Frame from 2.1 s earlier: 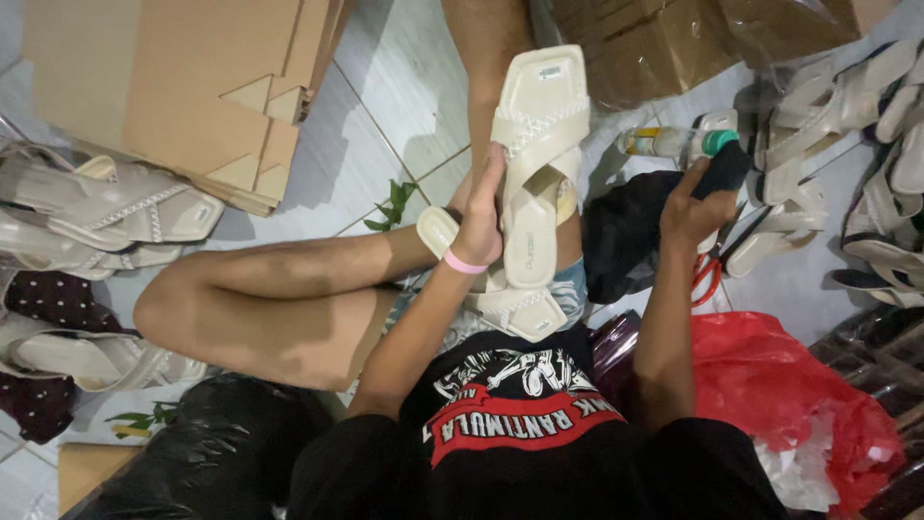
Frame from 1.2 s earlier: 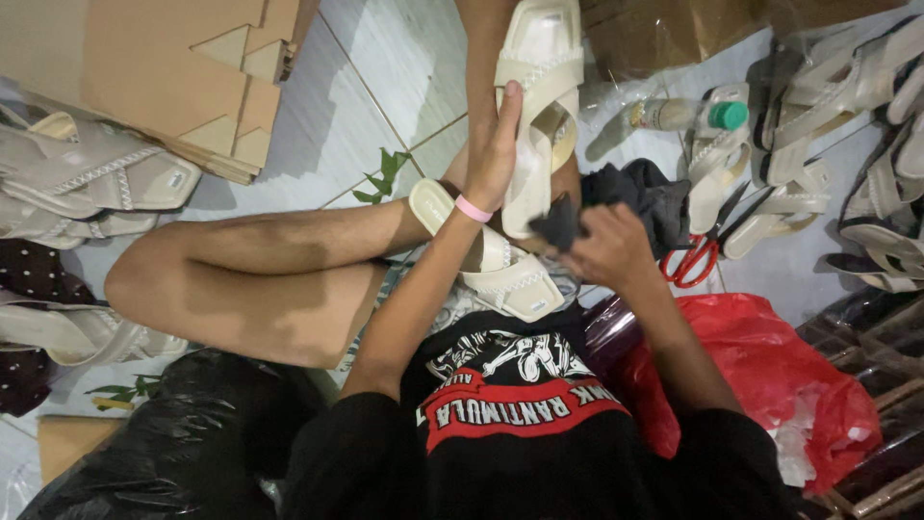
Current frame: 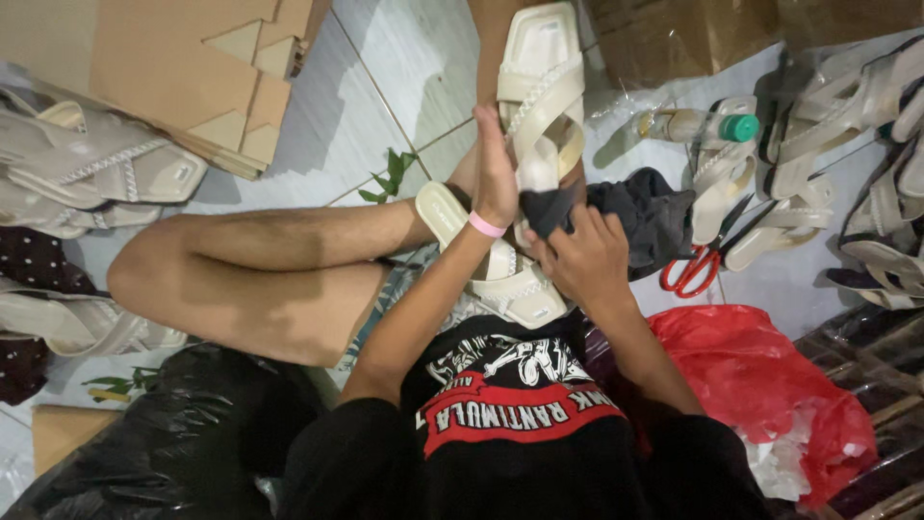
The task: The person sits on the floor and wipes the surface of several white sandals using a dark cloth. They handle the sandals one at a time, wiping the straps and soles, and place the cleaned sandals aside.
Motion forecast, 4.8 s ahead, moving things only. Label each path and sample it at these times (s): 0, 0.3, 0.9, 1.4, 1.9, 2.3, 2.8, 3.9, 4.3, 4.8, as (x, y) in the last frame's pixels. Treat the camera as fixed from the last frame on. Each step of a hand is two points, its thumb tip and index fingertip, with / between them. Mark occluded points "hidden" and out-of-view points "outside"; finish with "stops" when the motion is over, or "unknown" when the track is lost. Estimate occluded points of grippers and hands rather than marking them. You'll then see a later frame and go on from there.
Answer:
white cross-strap sandal: (541, 118) (537, 119) (532, 123) (534, 123) (533, 120) (539, 134) (555, 150) (560, 147) (565, 147) (562, 159)
dark cloth: (618, 211) (618, 216) (618, 219) (621, 201) (617, 215) (618, 214) (621, 190) (610, 197) (615, 197) (631, 169)
left hand: (477, 114)/(518, 90) (474, 115)/(512, 89) (463, 116)/(506, 84) (464, 122)/(501, 89) (464, 117)/(508, 88) (483, 140)/(505, 108) (552, 198)/(521, 127) (534, 210)/(507, 115) (543, 210)/(513, 121) (550, 211)/(526, 141)
right hand: (534, 235)/(558, 243) (531, 258)/(563, 257) (561, 276)/(573, 263) (546, 211)/(568, 211) (550, 273)/(576, 269) (547, 247)/(573, 245) (598, 192)/(609, 167) (547, 235)/(569, 232) (530, 267)/(568, 239) (612, 176)/(617, 146)

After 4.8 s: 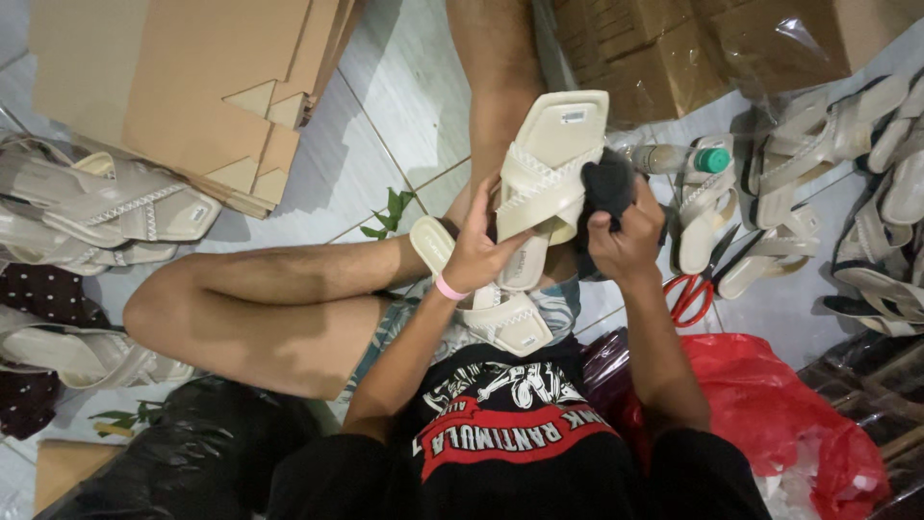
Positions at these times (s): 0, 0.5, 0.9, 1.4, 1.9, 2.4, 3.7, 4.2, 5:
white cross-strap sandal: (546, 185) (536, 184) (541, 189) (532, 180) (513, 173) (508, 174) (524, 173) (517, 174) (500, 175)
dark cloth: (609, 195) (603, 208) (606, 204) (603, 213) (595, 217) (592, 217) (587, 209) (587, 214) (584, 216)
left hand: (536, 234)/(510, 169) (525, 232)/(508, 169) (527, 238)/(507, 168) (515, 223)/(498, 163) (507, 201)/(510, 168) (503, 187)/(504, 161) (510, 188)/(519, 167) (512, 190)/(523, 175) (500, 197)/(503, 170)
right hand: (591, 202)/(595, 173) (562, 238)/(569, 201) (581, 214)/(598, 204) (548, 258)/(555, 227) (519, 263)/(535, 237) (520, 277)/(542, 256) (504, 251)/(535, 236) (515, 267)/(558, 266) (511, 277)/(534, 261)

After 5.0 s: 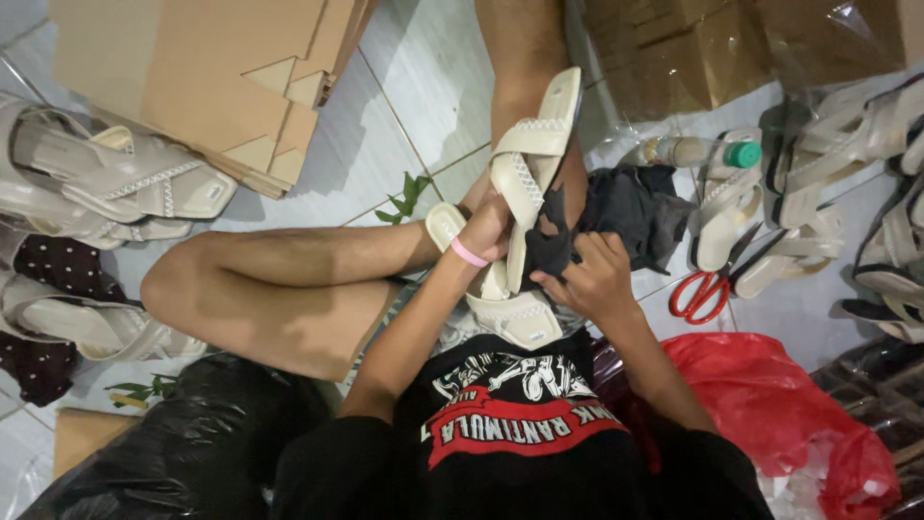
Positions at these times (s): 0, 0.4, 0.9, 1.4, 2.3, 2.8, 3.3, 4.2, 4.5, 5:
white cross-strap sandal: (528, 170) (544, 171) (564, 157) (554, 161) (551, 169) (552, 175) (571, 183) (576, 170) (579, 174) (588, 188)
dark cloth: (614, 220) (659, 230) (678, 222) (604, 146) (602, 141) (603, 188) (633, 206) (626, 189) (611, 186) (637, 197)
left hand: (527, 193)/(532, 165) (546, 194)/(507, 133) (563, 198)/(573, 121) (558, 202)/(577, 149) (548, 198)/(565, 166) (544, 206)/(560, 181) (547, 228)/(580, 208) (544, 228)/(581, 202) (554, 232)/(587, 217) (547, 234)/(593, 214)
right hand: (533, 275)/(557, 261) (579, 206)/(588, 183) (592, 176)/(606, 152) (595, 177)/(607, 149) (582, 168)/(606, 150) (560, 156)/(579, 143) (614, 229)/(637, 210) (593, 227)/(621, 208) (592, 221)/(607, 198) (612, 233)/(643, 214)

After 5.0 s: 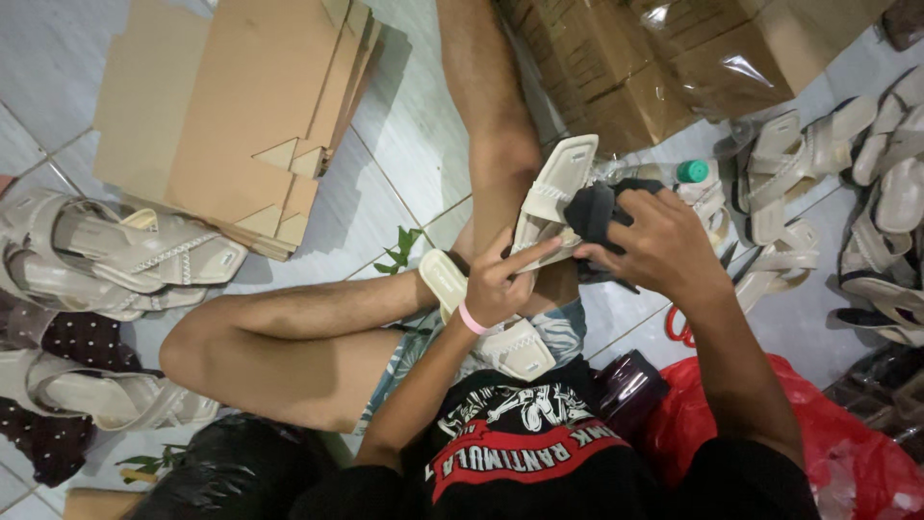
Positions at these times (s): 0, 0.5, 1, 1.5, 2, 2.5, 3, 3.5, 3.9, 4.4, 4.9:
dark cloth: (598, 217) (647, 217) (612, 223) (595, 224) (604, 212) (600, 215) (603, 214) (599, 215) (589, 227) (660, 208) (638, 200)
left hand: (522, 265)/(556, 240) (518, 270)/(545, 251) (524, 272)/(547, 266) (514, 274)/(545, 265) (518, 268)/(547, 257) (526, 269)/(553, 267) (525, 271)/(551, 265) (525, 273)/(553, 267) (527, 272)/(554, 266) (521, 274)/(540, 265) (514, 275)/(523, 266)
right hand: (582, 254)/(607, 232) (655, 238)/(655, 205) (590, 255)/(609, 226) (575, 271)/(596, 246) (590, 254)/(623, 231) (582, 251)/(611, 230) (585, 251)/(620, 232) (580, 264)/(616, 245) (576, 273)/(612, 255) (677, 214)/(674, 196) (640, 213)/(639, 189)

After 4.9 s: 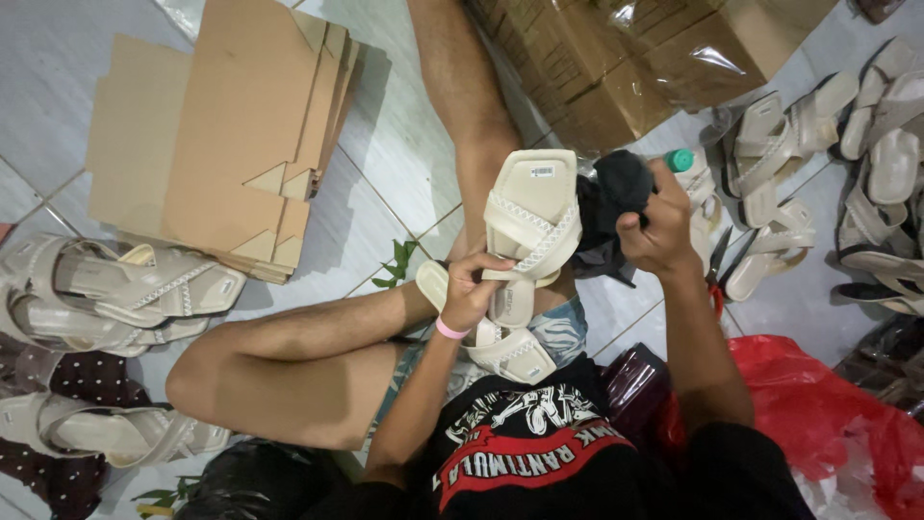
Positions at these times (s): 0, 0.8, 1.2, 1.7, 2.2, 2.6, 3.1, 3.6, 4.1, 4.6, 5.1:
white cross-strap sandal: (530, 231) (520, 255) (517, 259) (532, 262) (463, 258) (323, 253) (112, 235) stops
white cross-strap sandal: (491, 335) (491, 335) (491, 335) (491, 335) (491, 335) (491, 335) (491, 335) (356, 282) (246, 250) (248, 243) (359, 276)
dark cloth: (614, 199) (592, 214) (600, 206) (596, 210) (568, 209) (549, 184) (525, 182) (519, 178) (517, 179) (513, 183) (617, 163)
left hand: (503, 280)/(510, 270) (491, 291)/(501, 263) (505, 267)/(494, 212) (520, 253)/(539, 218) (464, 260)/(448, 205) (355, 259)/(325, 231) (356, 255)/(316, 248) (408, 304)/(359, 279) (289, 242)/(212, 255) (298, 244)/(225, 252) (358, 297)/(361, 274)
right hand: (616, 211)/(615, 189) (579, 235)/(581, 220) (552, 242)/(570, 232) (564, 230)/(584, 219) (547, 205)/(558, 193) (534, 187)/(539, 181) (503, 187)/(507, 169) (497, 184)/(499, 167) (498, 184)/(501, 170) (496, 189)/(495, 172) (687, 110)/(732, 111)

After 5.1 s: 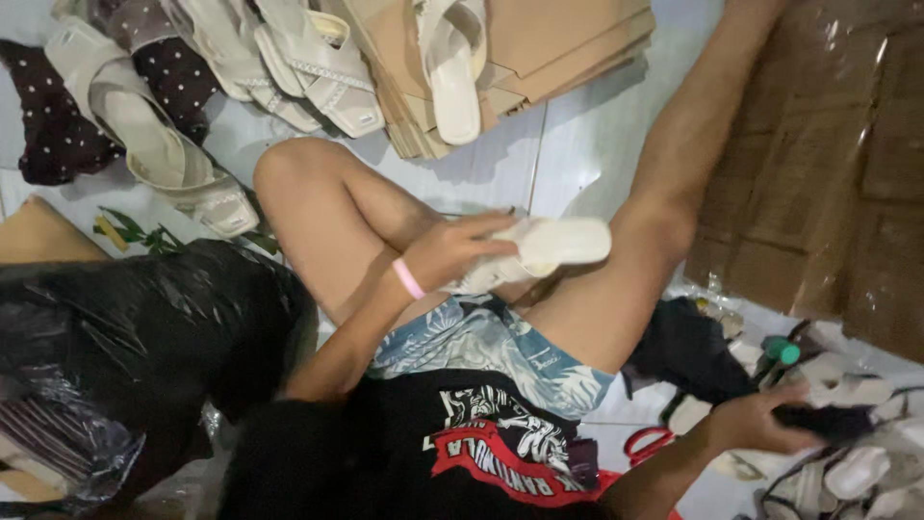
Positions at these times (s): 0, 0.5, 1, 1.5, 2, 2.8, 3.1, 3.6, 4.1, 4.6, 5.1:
white cross-strap sandal: (523, 251) (557, 284) (623, 320) (623, 353) (623, 359) (634, 364) (637, 366) (639, 354) (637, 359) stops
dark cloth: (707, 361) (715, 397) (724, 413) (710, 419) (710, 422) (717, 425) (701, 429) (695, 408) (708, 395) (711, 412) (694, 406)
clear plastic bottle with green cap: (751, 341) (751, 341) (800, 426) outside (828, 451) (881, 463) stops
left hand: (479, 253)/(511, 247) (544, 360)/(552, 289) (558, 355)/(585, 330) (585, 362)/(631, 348) (619, 383)/(652, 356) (613, 388)/(666, 366) (615, 392)/(672, 373) (616, 392)/(673, 373) (616, 392)/(673, 370) (621, 397)/(674, 371) (618, 395)/(676, 377)
right hand: (801, 387)/(825, 420) (797, 410)/(839, 457) (809, 424)/(827, 459) outside/(821, 497) (832, 461)/(845, 491) (786, 447)/(802, 448) (674, 453)/(696, 458) (629, 425)/(649, 434) (643, 399)/(663, 413) (665, 435)/(681, 450) (640, 420)/(658, 434)

